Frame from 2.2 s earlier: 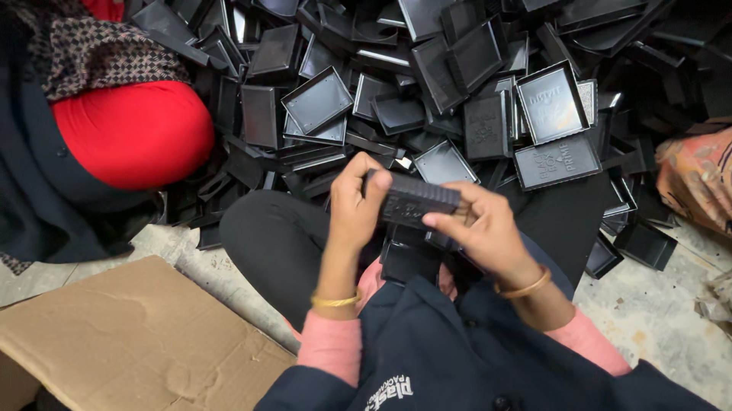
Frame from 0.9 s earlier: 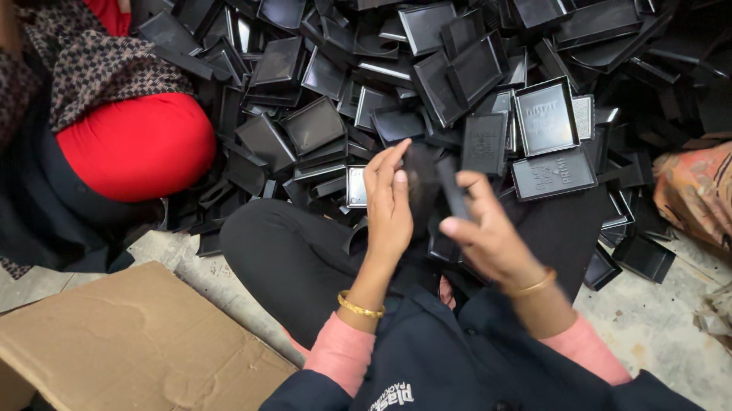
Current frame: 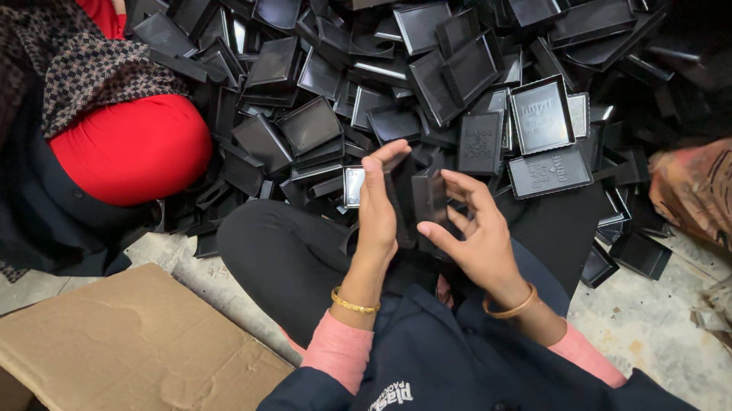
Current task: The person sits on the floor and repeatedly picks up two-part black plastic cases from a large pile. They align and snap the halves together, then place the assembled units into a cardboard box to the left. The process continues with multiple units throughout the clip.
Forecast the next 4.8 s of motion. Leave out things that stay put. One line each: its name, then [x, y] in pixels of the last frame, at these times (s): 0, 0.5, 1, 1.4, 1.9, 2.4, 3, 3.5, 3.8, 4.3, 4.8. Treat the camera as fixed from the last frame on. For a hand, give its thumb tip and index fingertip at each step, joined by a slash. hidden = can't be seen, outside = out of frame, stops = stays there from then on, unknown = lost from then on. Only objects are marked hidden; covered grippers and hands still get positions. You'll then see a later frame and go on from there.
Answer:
black plastic case base: [400, 200] [413, 209] [427, 193] hidden hidden hidden hidden hidden hidden hidden hidden
black plastic case base: [262, 143] [262, 143] [262, 143] [262, 143] [259, 122] [402, 187] [402, 193] [397, 197] [400, 199] [407, 198] [155, 321]
black ribbed case lid: hidden hidden hidden [448, 178] [437, 179] [428, 179] [413, 191] [418, 193] [418, 192] [406, 210] [154, 331]
left hand: [367, 160]/[406, 146] [396, 164]/[424, 160] [409, 183]/[387, 183] [174, 235]/[212, 214] [273, 119]/[262, 117] [399, 197]/[389, 151] [376, 161]/[398, 141] [369, 159]/[401, 139] [374, 160]/[406, 141] [366, 158]/[361, 183] [231, 242]/[254, 231]
right hand: [423, 227]/[443, 174] [429, 227]/[430, 184] [440, 216]/[443, 189] [489, 170]/[484, 149] [401, 181]/[399, 156] [452, 167]/[454, 148] [414, 226]/[428, 193] [423, 224]/[433, 176] [418, 221]/[431, 176] [435, 230]/[434, 204] [483, 159]/[479, 139]

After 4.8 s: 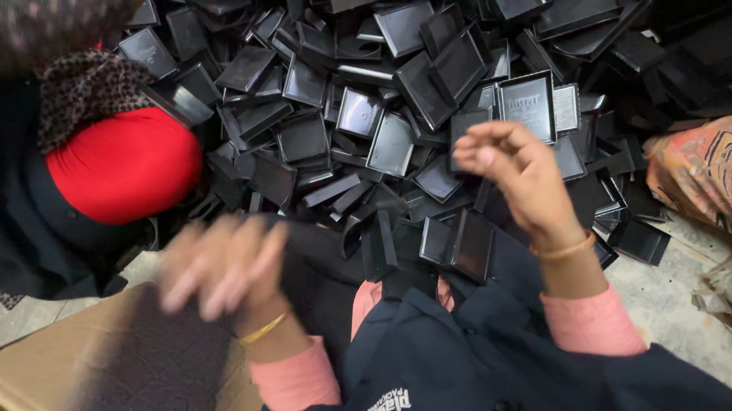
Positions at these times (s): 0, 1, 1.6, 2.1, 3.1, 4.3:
black plastic case base: hidden [371, 183] [390, 187] [413, 194] hidden hidden
black plastic case base: hidden hidden hidden hidden [331, 143] [395, 186]
black ribbed case lid: hidden [448, 156] [448, 156] [448, 156] [438, 175] [407, 181]
left hand: [228, 261]/[251, 248] [359, 162]/[360, 135] [354, 155]/[379, 132] [395, 165]/[377, 177] [348, 164]/[342, 151] [364, 158]/[391, 137]
right hand: [476, 155]/[470, 135] [406, 213]/[426, 186] [408, 227]/[407, 178] [441, 210]/[434, 184] [468, 190]/[440, 148] [418, 211]/[425, 166]

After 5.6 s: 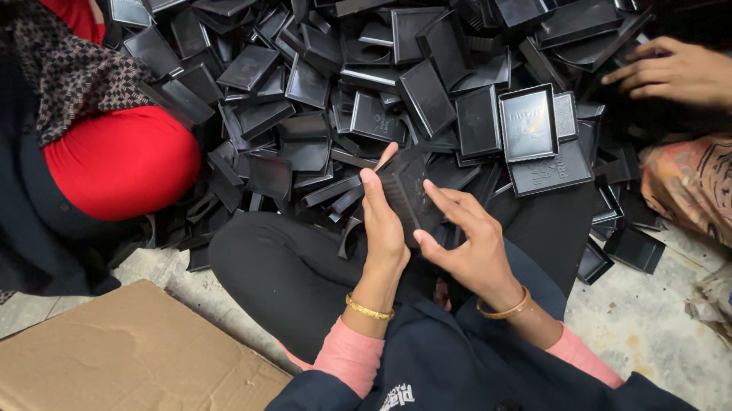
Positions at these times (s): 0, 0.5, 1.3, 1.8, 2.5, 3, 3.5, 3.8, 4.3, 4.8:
black plastic case base: [400, 203] [421, 219] [307, 260] [208, 296] stops
black ribbed case lid: [412, 196] [424, 210] hidden hidden hidden hidden hidden hidden hidden hidden
black plastic case base: hidden hidden [355, 219] [397, 184] [401, 216] [416, 225] [406, 213] hidden hidden hidden
black ribbed case lid: [551, 170] [551, 170] [528, 169] [438, 198] [416, 214] [422, 218] [410, 204] hidden hidden hidden
black plastic case base: hidden hidden hidden hidden [427, 100] [427, 100] [427, 100] [427, 100] [427, 116] [397, 198]
black ribbed case lid: hidden hidden hidden [492, 140] [492, 140] [492, 140] [492, 140] [492, 140] [545, 139] [415, 195]
left hand: [363, 172]/[395, 146] [390, 182]/[376, 199] [357, 221]/[354, 200] [417, 211]/[381, 167] [368, 181]/[395, 162] [387, 184]/[376, 202] [382, 200]/[374, 194] [177, 370]/[206, 373] [419, 118]/[410, 96] [356, 162]/[383, 134]
right hand: [420, 238]/[427, 186] [445, 235]/[438, 227] [536, 182]/[551, 150] [435, 228]/[444, 184] [424, 247]/[427, 193] [447, 237]/[425, 219] [438, 224]/[427, 197] [478, 130]/[503, 92] [546, 142]/[566, 131] [417, 237]/[426, 188]

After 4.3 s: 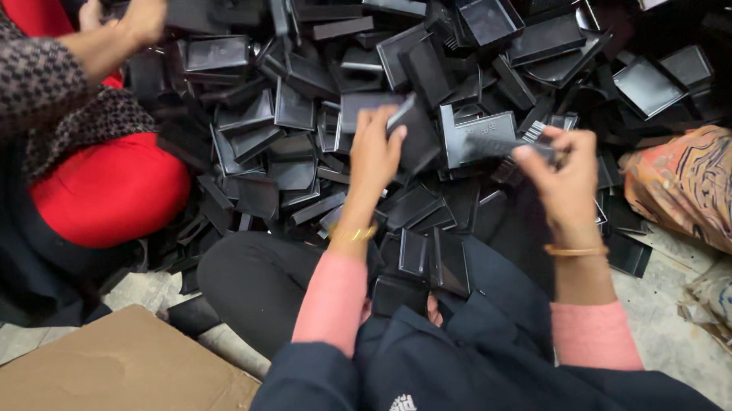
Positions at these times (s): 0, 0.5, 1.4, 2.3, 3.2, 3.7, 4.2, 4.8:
black plastic case base: [412, 131] [384, 212] [397, 224] hidden hidden hidden hidden hidden
black ribbed case lid: [520, 151] [397, 209] [401, 216] hidden hidden hidden hidden hidden
black plastic case base: hidden [398, 168] [398, 168] [404, 190] [398, 213] [428, 227] [214, 328] hidden
black ribbed case lid: [522, 156] [522, 156] [522, 156] [500, 158] [412, 208] [433, 217] [220, 325] hidden
black plastic case base: hidden hidden hidden hidden hidden [389, 173] [389, 173] [404, 175]
left hand: [404, 134]/[395, 113] [343, 179]/[369, 151] [378, 184]/[364, 201] [392, 174]/[390, 157] [365, 185]/[388, 156] [409, 197]/[399, 192] [174, 269]/[208, 256] [407, 198]/[395, 145]
right hand: [525, 153]/[544, 141] [406, 250]/[412, 202] [419, 243]/[426, 225] [500, 194]/[515, 137] [414, 239]/[429, 184] [456, 219]/[423, 221] [459, 238]/[446, 196] [471, 242]/[487, 183]

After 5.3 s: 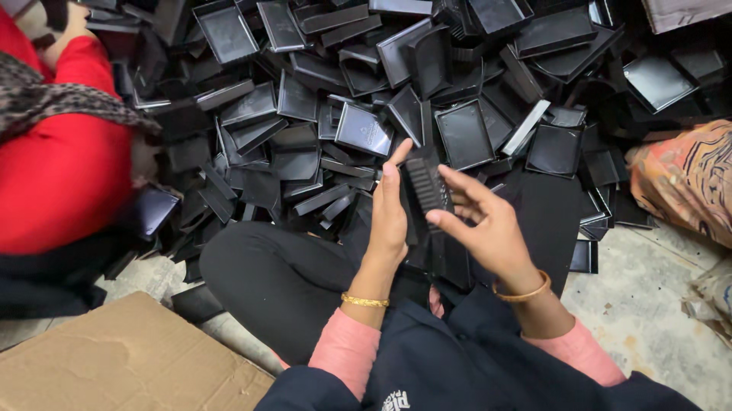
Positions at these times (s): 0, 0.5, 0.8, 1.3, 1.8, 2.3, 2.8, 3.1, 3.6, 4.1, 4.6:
black plastic case base: [409, 200] [414, 218] [416, 206] hidden hidden hidden hidden hidden hidden hidden hidden
black ribbed case lid: [428, 190] [418, 208] [420, 195] hidden hidden hidden hidden hidden hidden hidden hidden
black plastic case base: hidden hidden hidden hidden [353, 135] [341, 161] [343, 157] [342, 155] [350, 158] [380, 174] hidden
black ribbed case lid: hidden hidden hidden hidden [444, 93] [353, 161] [353, 151] [354, 149] [360, 152] [384, 163] hidden
left hand: [384, 165]/[411, 146] [403, 178]/[384, 188] [399, 195]/[382, 187] [339, 157]/[336, 147] [322, 122]/[328, 108] [300, 125]/[335, 103] [305, 124]/[336, 101] [303, 124]/[337, 100] [311, 124]/[344, 102] [364, 129]/[345, 146] [93, 273]/[138, 253]
right hand: [435, 219]/[443, 171] [437, 228]/[422, 216] [426, 224]/[425, 205] [472, 72]/[476, 36] [464, 113]/[484, 74] [367, 206]/[357, 136] [353, 201]/[363, 134] [353, 202]/[366, 135] [363, 201]/[372, 135] [401, 186]/[391, 178] [417, 117]/[425, 75]

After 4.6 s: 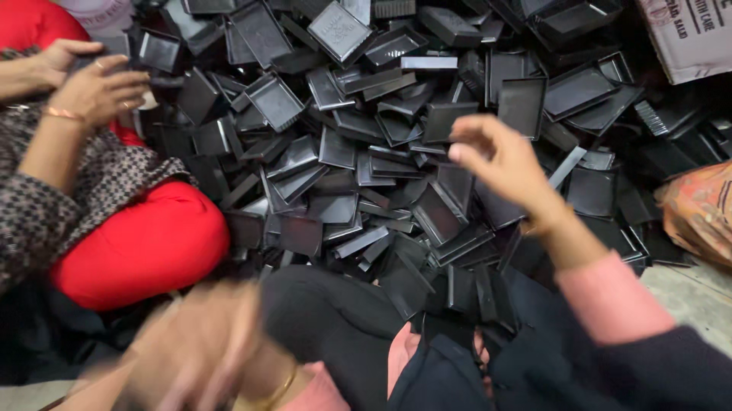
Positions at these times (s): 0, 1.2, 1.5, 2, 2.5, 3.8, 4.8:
black plastic case base: hidden [393, 204] [358, 223] [407, 250] [336, 225] [419, 252] hidden
black plastic case half: hidden hidden hidden [452, 222] [405, 236] [371, 244] [371, 244]
black ribbed case lid: hidden hidden hidden hidden hidden [536, 213] [512, 191]
left hand: [171, 324]/[209, 303] [369, 212]/[345, 172] [345, 207]/[341, 179] [363, 228]/[385, 197] [288, 215]/[310, 178] [394, 232]/[415, 198] [318, 252]/[304, 229]
right hand: [451, 162]/[456, 123] [472, 178]/[490, 157] [478, 187]/[488, 161] [491, 213]/[495, 197] [453, 188]/[438, 179] [426, 270]/[434, 213] [495, 225]/[494, 185]

